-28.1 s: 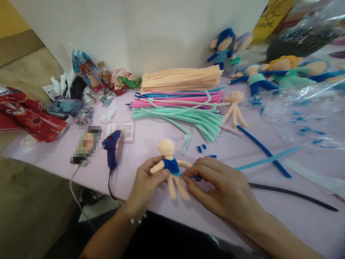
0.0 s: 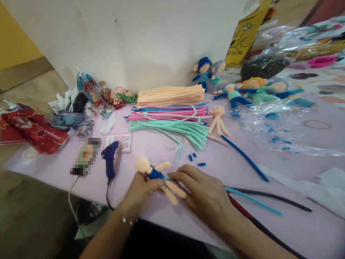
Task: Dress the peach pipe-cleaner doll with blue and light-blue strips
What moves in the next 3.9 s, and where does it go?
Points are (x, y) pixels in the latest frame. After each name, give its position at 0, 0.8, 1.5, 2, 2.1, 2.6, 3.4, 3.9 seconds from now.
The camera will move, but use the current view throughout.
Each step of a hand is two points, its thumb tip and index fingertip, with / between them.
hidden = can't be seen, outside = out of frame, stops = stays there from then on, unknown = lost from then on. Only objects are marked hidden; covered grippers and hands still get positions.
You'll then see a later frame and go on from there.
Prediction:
light-blue pipe cleaner: (229, 189) (226, 185) (226, 184) (225, 183) (226, 183) (228, 190) stops
left hand: (166, 180)/(160, 177) (165, 181)/(158, 179) (162, 175)/(160, 175) (165, 179)/(162, 180) (165, 178)/(162, 180) (163, 173)/(160, 174) (167, 176)/(165, 174) (165, 173)/(165, 177)
right hand: (175, 177)/(170, 177) (175, 178)/(170, 182) (175, 176)/(172, 179) (173, 180)/(173, 184) (174, 179)/(172, 183) (187, 186)/(167, 181) (173, 180)/(168, 179) (172, 178)/(167, 177)

